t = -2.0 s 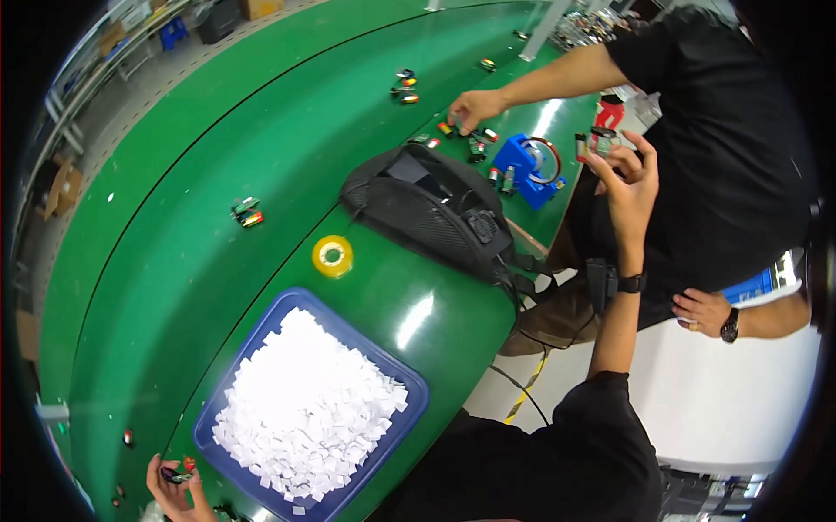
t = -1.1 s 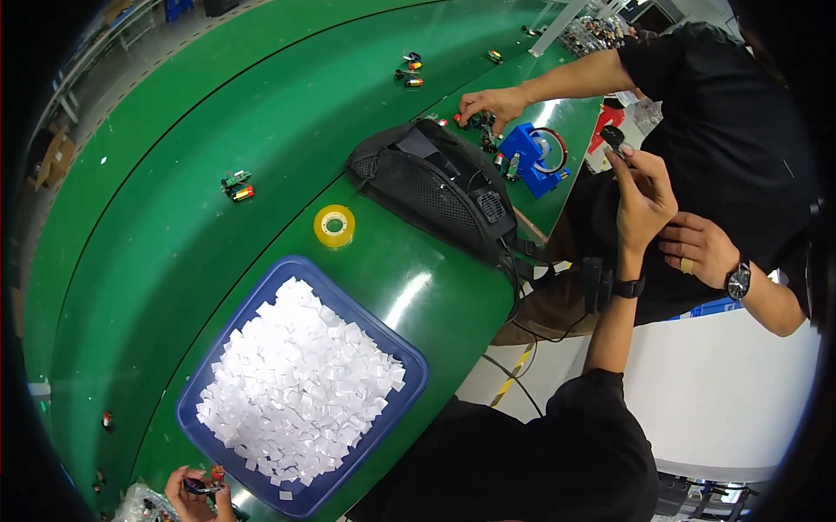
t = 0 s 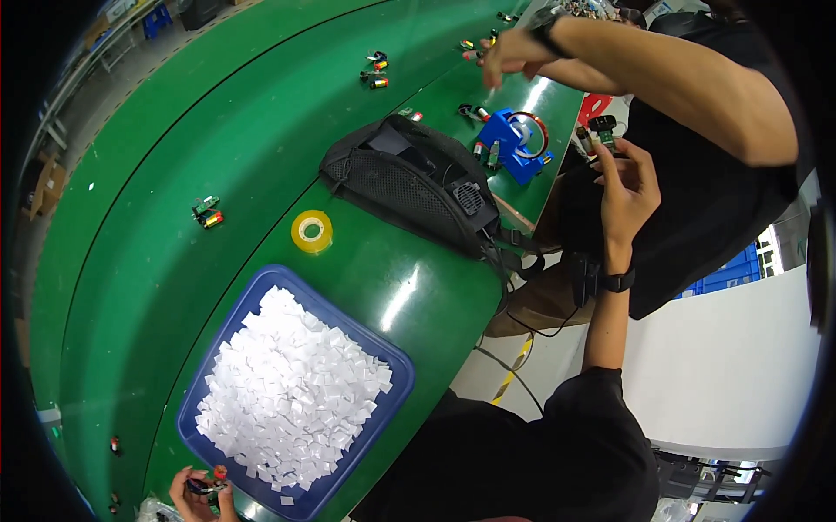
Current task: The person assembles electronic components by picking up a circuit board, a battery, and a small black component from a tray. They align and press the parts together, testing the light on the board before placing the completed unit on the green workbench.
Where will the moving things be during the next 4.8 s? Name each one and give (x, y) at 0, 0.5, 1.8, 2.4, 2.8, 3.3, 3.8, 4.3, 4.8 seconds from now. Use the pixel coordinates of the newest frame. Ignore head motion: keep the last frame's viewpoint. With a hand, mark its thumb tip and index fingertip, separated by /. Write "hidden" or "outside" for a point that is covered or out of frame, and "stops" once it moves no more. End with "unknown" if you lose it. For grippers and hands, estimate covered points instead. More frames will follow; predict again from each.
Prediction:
circuit board with battery and black cap: (598, 133) (592, 137) (581, 152) (570, 152) (535, 178) (527, 179) (514, 175) (514, 167) hidden
circuit board with battery and black cap: (206, 483) (209, 480) (207, 480) (209, 482) (210, 483) (209, 483) (211, 484) (214, 493) (237, 487)
left hand: (219, 484)/(185, 467) (221, 482)/(187, 466) (219, 481)/(186, 466) (221, 481)/(188, 467) (221, 484)/(189, 470) (220, 484)/(188, 470) (222, 487)/(190, 473) (226, 496)/(193, 483) (256, 492)/(215, 478)
right hand: (602, 146)/(615, 136) (598, 152)/(611, 142) (588, 166)/(600, 160) (574, 169)/(585, 164) (537, 188)/(547, 179) (534, 187)/(543, 177) (524, 185)/(531, 174) (526, 178)/(526, 171) (570, 151)/(570, 139)

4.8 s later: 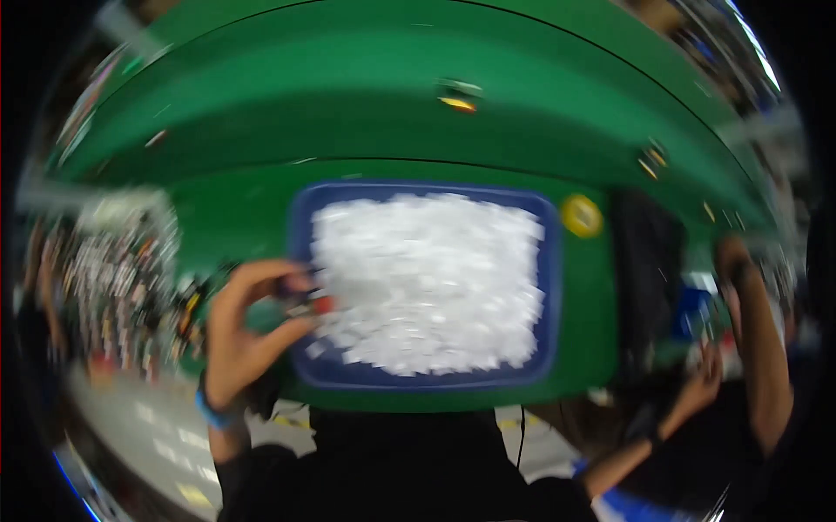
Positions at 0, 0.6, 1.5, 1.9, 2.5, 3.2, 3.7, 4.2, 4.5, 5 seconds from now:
circuit board with battery and black cap: (303, 299) (284, 259) (346, 275) (435, 288) (449, 278) (451, 282) (446, 272) (450, 293) (462, 315) (449, 325)
left hand: (312, 321)/(294, 268) (294, 272)/(283, 223) (348, 299)/(325, 246) (415, 319)/(411, 318) (433, 335)/(436, 281) (431, 320)/(433, 284) (428, 296)/(427, 274) (431, 317)/(432, 301) (437, 322)/(441, 325) (428, 314)/(443, 309)
right hand: (711, 353)/(715, 346) (724, 381)/(728, 375) (686, 389)/(694, 381) (463, 319)/(463, 293) (469, 293)/(476, 272) (462, 292)/(468, 275) (468, 305)/(474, 283) (470, 309)/(470, 274) (468, 325)/(468, 293) (461, 353)/(467, 319)

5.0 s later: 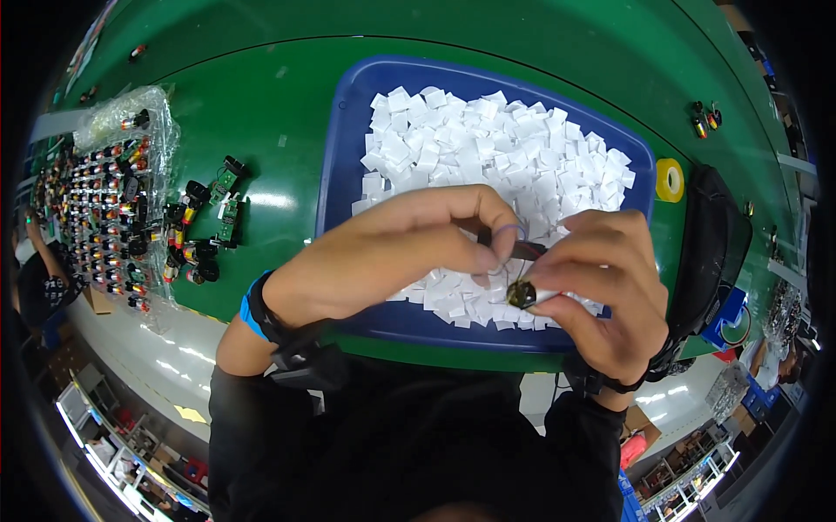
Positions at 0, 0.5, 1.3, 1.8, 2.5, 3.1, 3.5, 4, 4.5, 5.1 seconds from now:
circuit board with battery and black cap: (519, 271) (513, 254) (498, 231) (505, 240) (529, 252) (537, 241) (545, 244) (518, 250) outside outside
left hand: (496, 254)/(513, 249) (485, 259)/(513, 233) (494, 258)/(515, 207) (500, 278)/(520, 219) (502, 280)/(525, 211) (488, 263)/(512, 199) (492, 260)/(523, 207) (512, 265)/(506, 238) (503, 7)/(481, 1) outside
right hand: (524, 307)/(544, 268) (527, 298)/(548, 286) (535, 264)/(542, 234) (540, 270)/(534, 228) (522, 287)/(548, 246) (541, 253)/(565, 216) (536, 264)/(567, 212) (518, 281)/(550, 246) (563, 239)/(599, 185) (523, 241)/(550, 204)

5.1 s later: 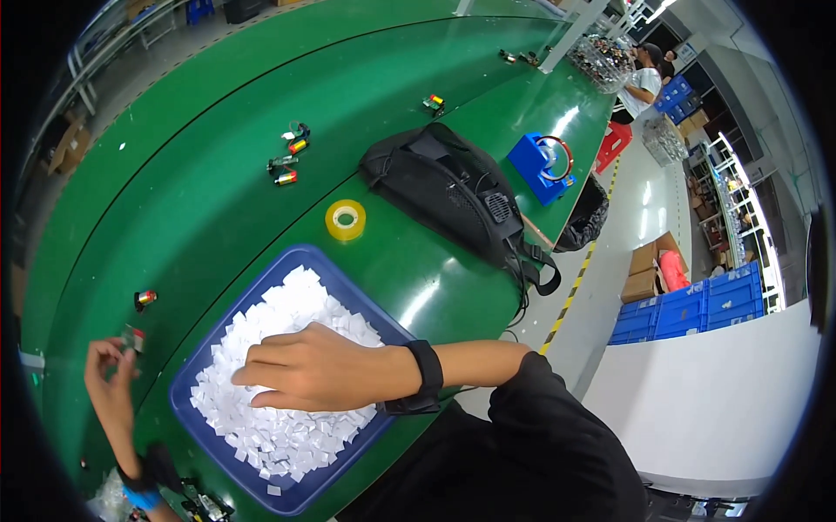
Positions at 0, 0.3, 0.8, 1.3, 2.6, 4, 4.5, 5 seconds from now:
circuit board with battery and black cap: (132, 342) (242, 438) (237, 411) (228, 413) (231, 440) (242, 427) (251, 420) (244, 419)
left hand: (128, 354)/(118, 359) (241, 442)/(236, 451) (257, 421)/(270, 406) (264, 418)/(264, 401) (242, 420)/(265, 399) (272, 434)/(252, 399) (279, 428)/(250, 398) (263, 415)/(243, 390)
right hand: (264, 409)/(250, 384) (273, 433)/(255, 421) (302, 414)/(284, 409) (285, 400)/(277, 389) (299, 415)/(273, 409) (294, 427)/(274, 405) (281, 419)/(268, 407) (281, 419)/(251, 396)

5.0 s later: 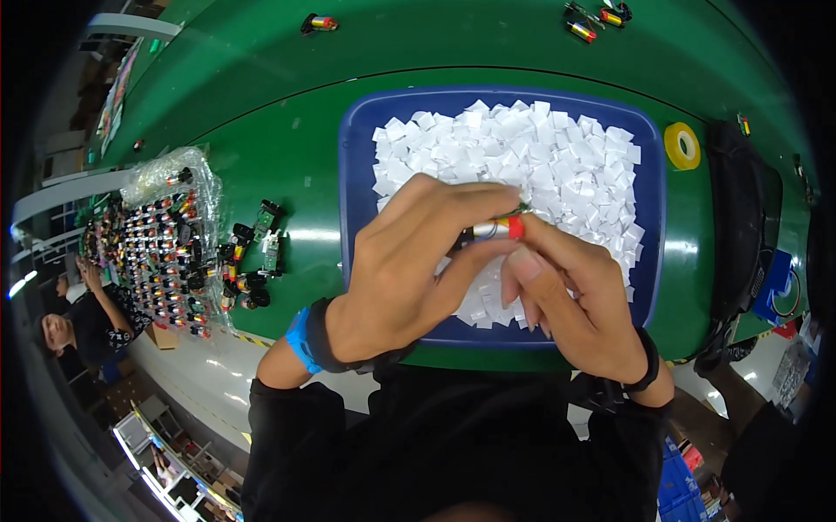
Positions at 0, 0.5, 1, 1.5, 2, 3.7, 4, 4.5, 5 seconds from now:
circuit board with battery and black cap: (494, 227) (504, 145) (445, 42) (415, 2) stops
circuit board with battery and black cap: (580, 23) (580, 23) (580, 23) (573, 61) (510, 235) (480, 259) (482, 245) (478, 239) (484, 266)
left hand: (484, 230)/(506, 186) (522, 157)/(527, 139) (491, 1)/outside (573, 61)/(564, 33) (482, 252)/(483, 219) (490, 211)/(503, 235) (485, 225)/(513, 216) (484, 253)/(519, 215) (492, 283)/(519, 247)
right hand: (516, 260)/(494, 198) (563, 230)/(574, 154) (533, 240)/(532, 192) (628, 180)/(635, 148) (547, 268)/(552, 256) (515, 271)/(521, 262) (519, 253)/(529, 250) (522, 252)/(522, 240) (530, 254)/(539, 229)

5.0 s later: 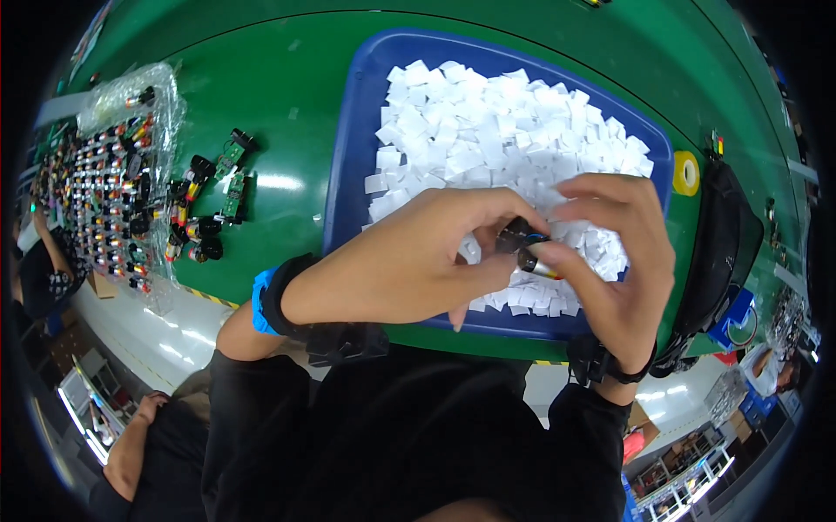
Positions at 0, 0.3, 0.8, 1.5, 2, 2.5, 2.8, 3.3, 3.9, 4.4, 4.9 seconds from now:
circuit board with battery and black cap: (528, 249) (539, 248) (563, 219) (577, 240) (617, 211) (574, 78) (533, 9) outside stops
circuit board with battery and black cap: (597, 3) (597, 3) (597, 3) (597, 3) (597, 3) (597, 3) (540, 4) (505, 181) (519, 168) (516, 157) (524, 244)
left hand: (508, 265)/(540, 231) (510, 260)/(538, 230) (521, 262)/(557, 183) (524, 266)/(564, 196) (559, 198)/(603, 155) outside outside (542, 273)/(535, 249) (529, 217)/(545, 173) (529, 193)/(540, 163) (521, 237)/(590, 222)
right hand: (556, 242)/(576, 219) (567, 215)/(580, 207) (563, 256)/(585, 221) (561, 258)/(562, 234) (599, 236)/(592, 193) (578, 239)/(588, 181) (583, 233)/(578, 176) (578, 234)/(565, 215) (569, 216)/(587, 198) (559, 216)/(569, 194) (608, 256)/(584, 220)

